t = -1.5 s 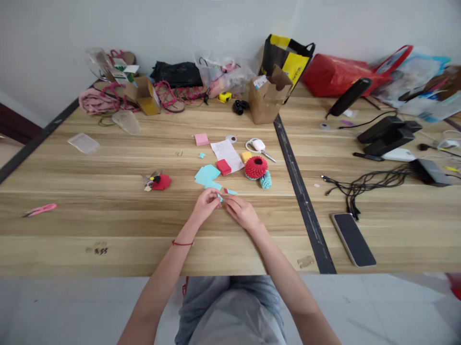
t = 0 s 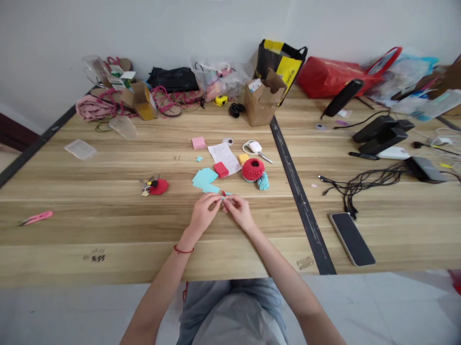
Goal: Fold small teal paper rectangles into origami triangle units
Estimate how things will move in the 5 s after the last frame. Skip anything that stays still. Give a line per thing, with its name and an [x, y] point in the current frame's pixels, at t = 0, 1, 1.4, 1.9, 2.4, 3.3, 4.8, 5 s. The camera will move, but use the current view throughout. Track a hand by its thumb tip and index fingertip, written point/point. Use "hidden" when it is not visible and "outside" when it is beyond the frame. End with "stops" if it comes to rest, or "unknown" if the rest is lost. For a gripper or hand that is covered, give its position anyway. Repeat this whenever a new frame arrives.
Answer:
small teal folded triangle unit: [223, 198] [226, 198] [229, 196] [229, 195] [225, 199] [225, 198] [236, 194] [233, 194]
right hand: [225, 201]/[223, 201] [226, 199]/[223, 198] [225, 200]/[229, 194] [226, 199]/[228, 194] [225, 202]/[228, 194] [228, 201]/[228, 200] [238, 192]/[237, 196] [236, 194]/[235, 194]

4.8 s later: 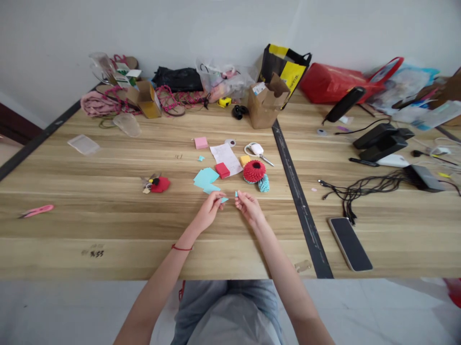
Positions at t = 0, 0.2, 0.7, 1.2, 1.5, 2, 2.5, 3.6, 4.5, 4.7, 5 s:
small teal folded triangle unit: [236, 195] [234, 195] [230, 197] stops
teal origami unit stack with red tip: [223, 200] [224, 201] [222, 200] [220, 200] [222, 200] [203, 234] [203, 234] [204, 223] [215, 201] stops
left hand: [222, 199]/[226, 198] [224, 200]/[227, 199] [223, 199]/[224, 200] [224, 202]/[225, 200] [222, 199]/[224, 201] [219, 196]/[221, 204] [223, 214]/[216, 219] [211, 221]/[205, 216] [217, 207]/[219, 202] [223, 207]/[225, 201] [222, 203]/[223, 202]
right hand: [239, 193]/[238, 197] [237, 195]/[236, 194] [231, 200]/[230, 197] stops

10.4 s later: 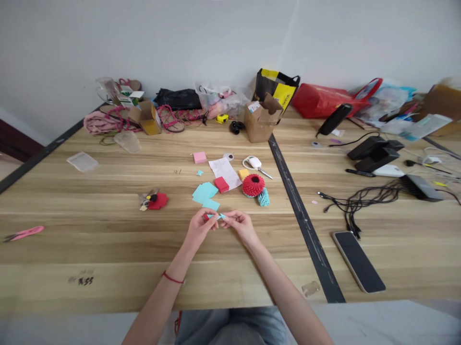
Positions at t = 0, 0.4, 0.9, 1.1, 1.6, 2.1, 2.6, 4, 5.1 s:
teal origami unit stack with red tip: [212, 217] [210, 217] [211, 217] [210, 218] [212, 217] [212, 217] [215, 217] [223, 217] [223, 215]

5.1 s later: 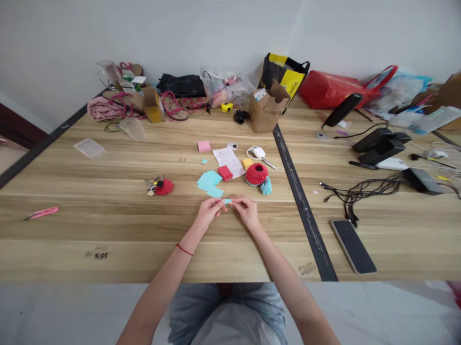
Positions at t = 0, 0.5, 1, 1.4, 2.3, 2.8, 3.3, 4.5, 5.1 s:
teal origami unit stack with red tip: [226, 201] [225, 198] [232, 193] [237, 190] stops
teal paper rectangle: [215, 193] [215, 193] [217, 194] [220, 194] [223, 198] [228, 199] stops
left hand: [227, 201]/[226, 204] [216, 197]/[216, 198] [220, 201]/[216, 192] [220, 201]/[221, 194] [217, 201]/[225, 198] [223, 202]/[226, 197] [229, 207]/[230, 196] [226, 202]/[225, 201] [227, 203]/[225, 203]
right hand: [230, 203]/[230, 203] [231, 200]/[232, 200] [236, 196]/[236, 193] [233, 199]/[230, 195] [226, 205]/[225, 197] [229, 200]/[229, 204] [229, 200]/[230, 205] [229, 201]/[230, 201] [230, 200]/[229, 200]

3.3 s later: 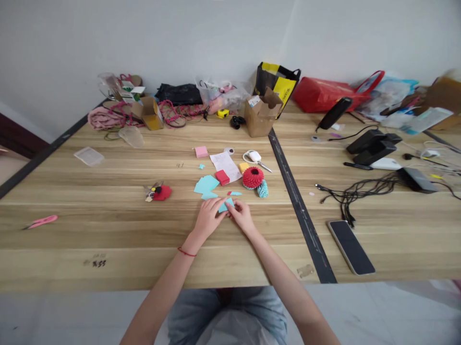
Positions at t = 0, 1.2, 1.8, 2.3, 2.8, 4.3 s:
left hand: [227, 211]/[228, 200] [223, 206]/[223, 205] [224, 207]/[223, 207] [224, 206]/[223, 206] [223, 206]/[223, 207] [226, 209]/[224, 211]

